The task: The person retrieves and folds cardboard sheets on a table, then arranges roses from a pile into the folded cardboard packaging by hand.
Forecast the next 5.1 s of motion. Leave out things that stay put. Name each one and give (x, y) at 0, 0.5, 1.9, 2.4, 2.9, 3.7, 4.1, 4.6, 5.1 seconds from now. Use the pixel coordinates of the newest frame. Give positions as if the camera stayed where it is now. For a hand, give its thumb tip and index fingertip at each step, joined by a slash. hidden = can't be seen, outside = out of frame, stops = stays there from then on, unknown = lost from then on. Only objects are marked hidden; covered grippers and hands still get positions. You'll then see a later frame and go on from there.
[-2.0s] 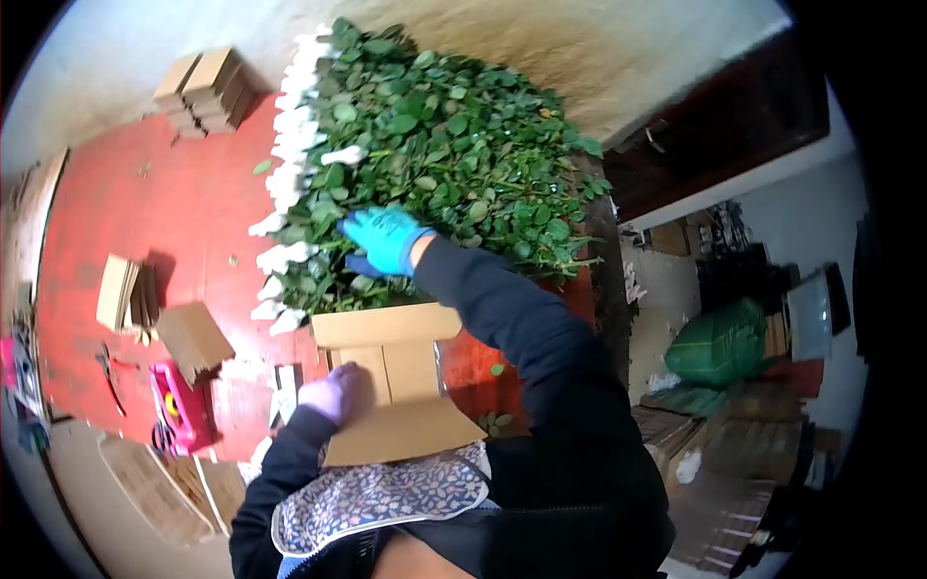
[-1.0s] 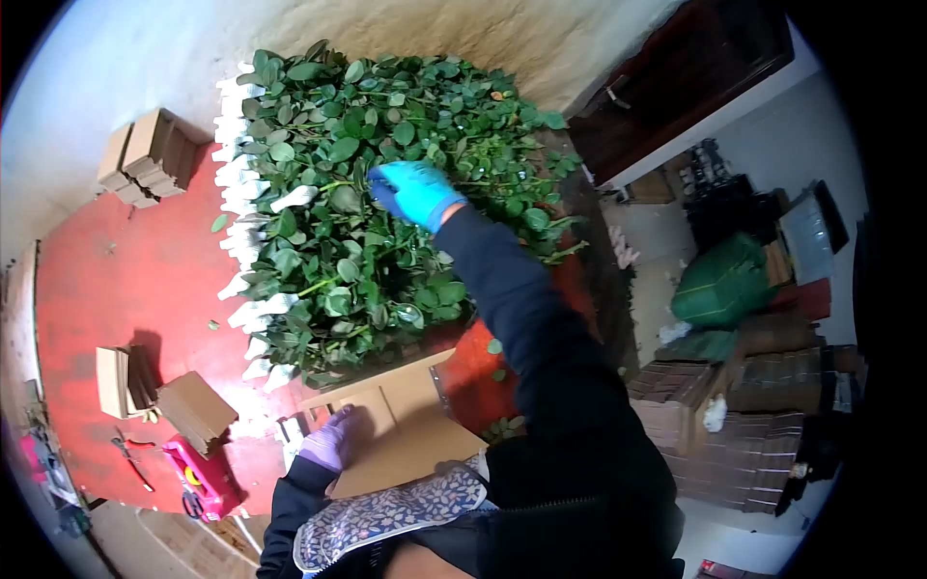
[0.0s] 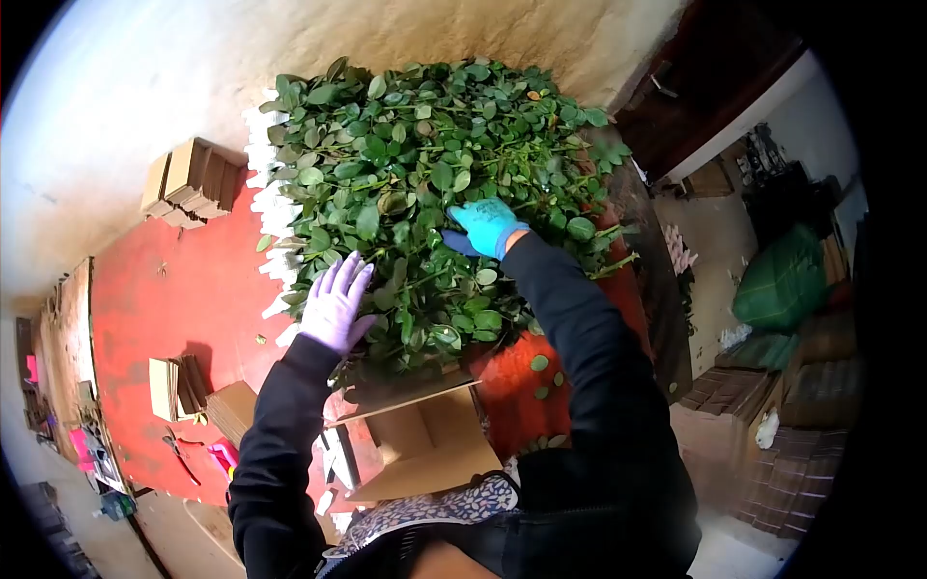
bunch of roses: (463, 220) (434, 204) (453, 36) (452, 232) (473, 305) (425, 305) (430, 291) (354, 228) (360, 253)
left hand: (368, 319)/(369, 265) (374, 314)/(374, 299) (361, 322)/(376, 288) (363, 327)/(383, 309) (357, 346)/(381, 331) (373, 369)/(375, 323) (372, 348)/(364, 292) (375, 352)/(366, 307) (374, 353)/(365, 309)
right hand: (445, 233)/(456, 210) (412, 212)/(416, 188) (472, 65)/(467, 32) (448, 235)/(443, 226) (460, 313)/(469, 301) (412, 320)/(423, 305) (402, 314)/(417, 299) (340, 245)/(341, 227) (358, 261)/(343, 247)

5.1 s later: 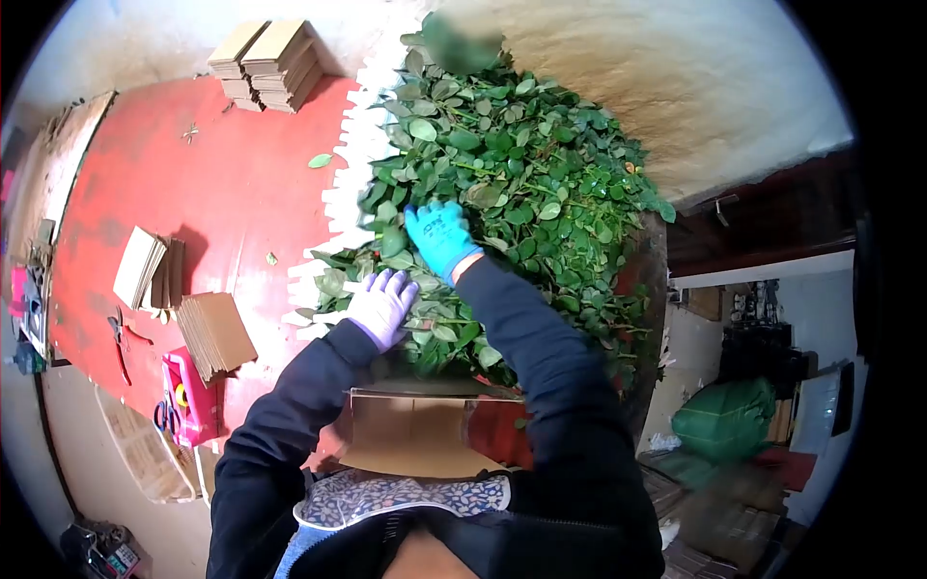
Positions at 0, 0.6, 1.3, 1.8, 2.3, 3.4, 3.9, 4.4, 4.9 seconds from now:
bunch of roses: (430, 224) (625, 151) (416, 237) (600, 122) (434, 251) (455, 281) (479, 289) (504, 262) (482, 178)
left hand: (401, 330)/(414, 283) (401, 331)/(412, 283) (400, 335)/(407, 289) (399, 332)/(413, 284) (399, 332)/(416, 285) (409, 333)/(408, 297) (401, 292)/(393, 230) (415, 289)/(424, 253) (410, 302)/(419, 272)
right hand: (424, 231)/(416, 210) (611, 144)/(601, 132) (393, 246)/(387, 226) (581, 152)/(594, 142) (418, 256)/(420, 248) (441, 291)/(441, 266) (471, 297)/(458, 264) (496, 264)/(494, 254) (470, 180)/(462, 146)

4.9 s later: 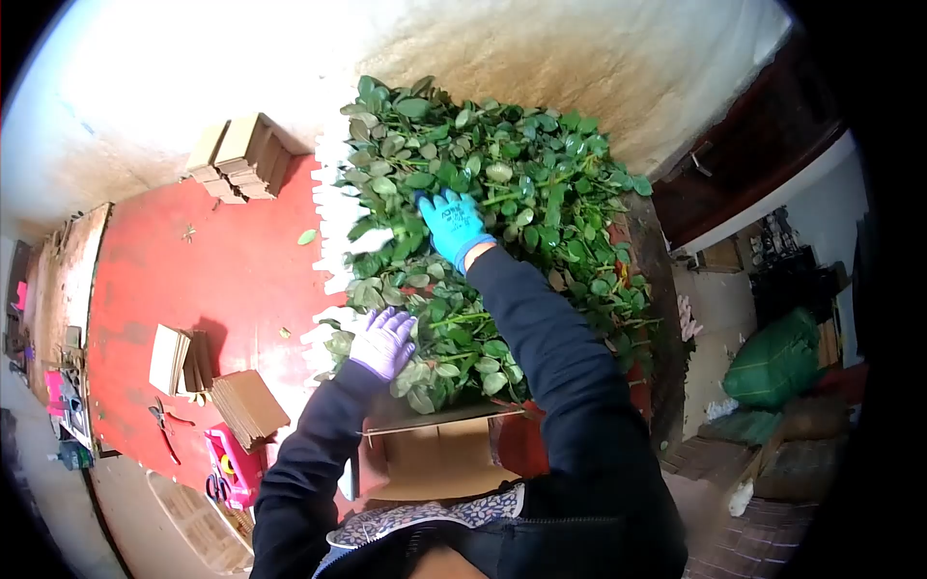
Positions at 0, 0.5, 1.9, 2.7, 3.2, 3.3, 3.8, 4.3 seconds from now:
bunch of roses: (446, 217) (469, 143) (426, 188) (440, 205) (431, 198) (434, 189) (653, 116) (758, 189)
right hand: (437, 222)/(421, 194) (471, 155)/(460, 141) (416, 194)/(405, 175) (437, 215)/(419, 188) (425, 204)/(404, 183) (432, 192)/(412, 171) (689, 112)/(675, 91) (758, 197)/(777, 170)

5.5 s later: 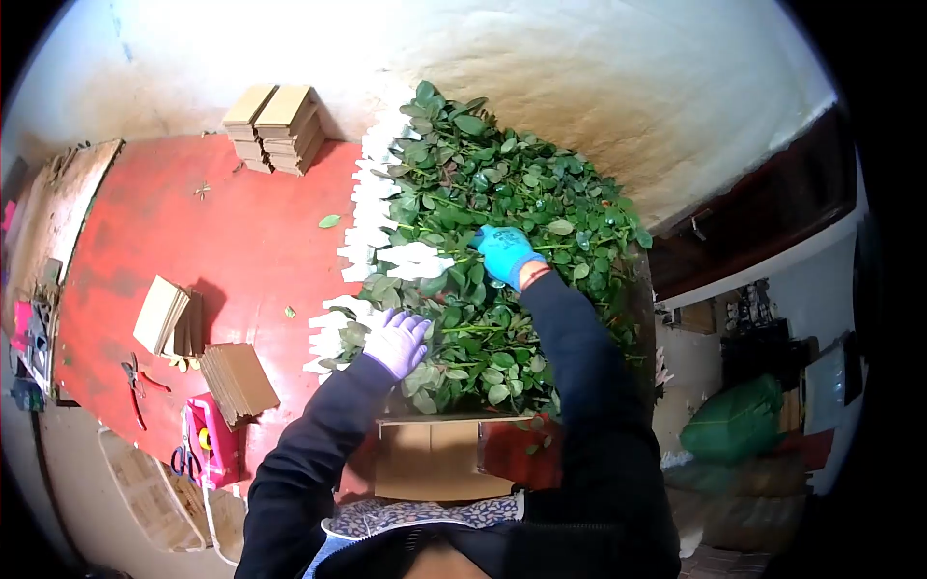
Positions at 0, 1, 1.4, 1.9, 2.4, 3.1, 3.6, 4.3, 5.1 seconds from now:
bunch of roses: (485, 256) (568, 502) (552, 464) (481, 453) (481, 449) (465, 448) (465, 449) (470, 445) (458, 457)
white foam net sleeve: hidden hidden (484, 447) (419, 436) (424, 439) (408, 426) (410, 426) (421, 427) (419, 437)
white foam net sleeve: hidden (434, 485) (409, 467) (405, 475) stops
left hand: (423, 348)/(426, 320) (421, 487)/(442, 443) (403, 468)/(407, 453) (394, 472)/(400, 460) (394, 458)/(404, 435) (395, 460)/(388, 422) (406, 466)/(403, 445) (401, 462)/(406, 442) (399, 464)/(409, 439)
right hand: (488, 256)/(475, 246) (579, 497)/(563, 487) (561, 481)/(557, 470) (482, 462)/(483, 453) (485, 456)/(482, 444) (469, 446)/(474, 435) (472, 453)/(473, 432) (490, 438)/(480, 423) (463, 462)/(459, 439)

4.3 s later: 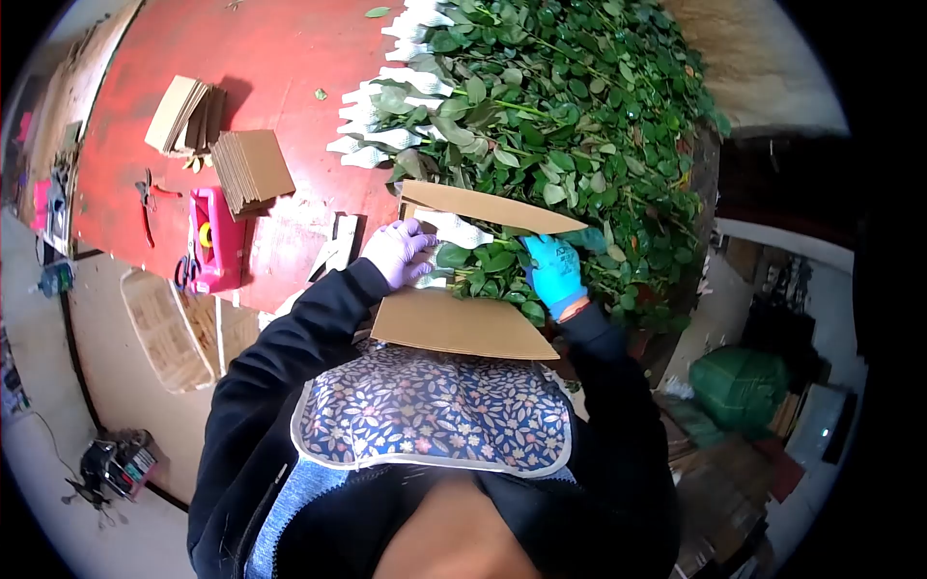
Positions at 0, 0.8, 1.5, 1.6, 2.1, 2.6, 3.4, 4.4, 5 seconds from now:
bunch of roses: (507, 261) (492, 268) (497, 266) (497, 268) (503, 273) (496, 272) (481, 266) stops
white foam net sleeve: (453, 229) (450, 235) (452, 235) (452, 237) (461, 249) (453, 244) (439, 222) (429, 236) (400, 286)
left hand: (424, 267)/(434, 243) (421, 268)/(438, 238) (422, 271)/(441, 240) (423, 271)/(441, 240) (424, 280)/(437, 257) (423, 278)/(434, 250) (417, 235)/(415, 222) (409, 229)/(410, 229) (417, 251)/(414, 251)
right hand: (531, 259)/(523, 237) (497, 273)/(498, 242) (467, 262)/(478, 227) (467, 265)/(477, 230) (487, 258)/(489, 246) (476, 263)/(479, 244) (474, 238)/(473, 209) (473, 241)/(469, 216) (471, 238)/(470, 216)

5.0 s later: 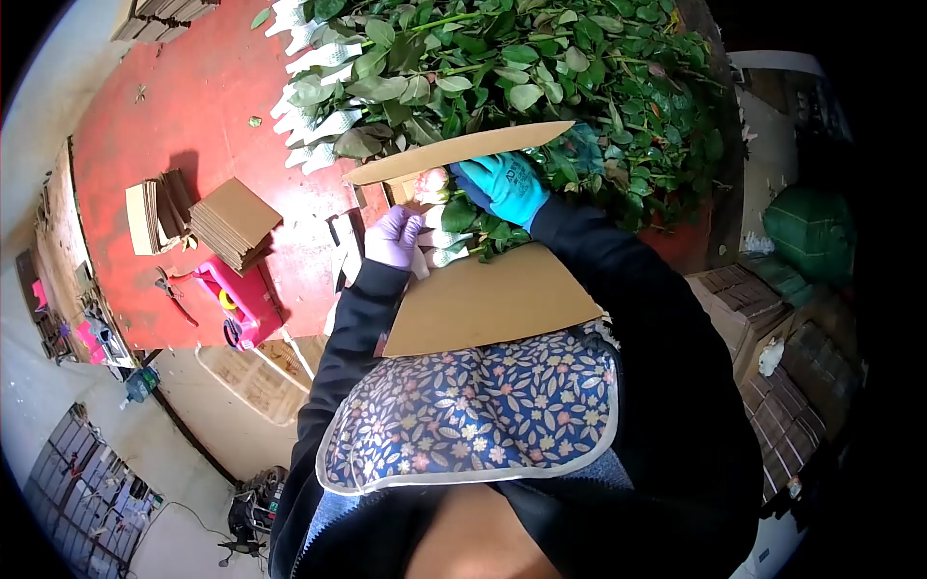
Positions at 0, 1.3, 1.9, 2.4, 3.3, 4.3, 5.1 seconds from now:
bunch of roses: (490, 210) (498, 190) (491, 194) (493, 195) (499, 192) (485, 195) (486, 193)
white foam net sleeve: (442, 239) (410, 239) hidden hidden hidden hidden hidden
left hand: (418, 220)/(416, 221) (382, 240)/(384, 240) (392, 267)/(392, 252) (421, 262)/(416, 257) (343, 393)/(340, 390) (398, 261)/(413, 247) (427, 271)/(450, 258)
right hand: (467, 181)/(454, 160) (489, 222)/(487, 220) (478, 245)/(489, 245) (479, 245)/(488, 247) (487, 240)/(490, 239) (493, 244)/(494, 241) (467, 237)/(469, 225)

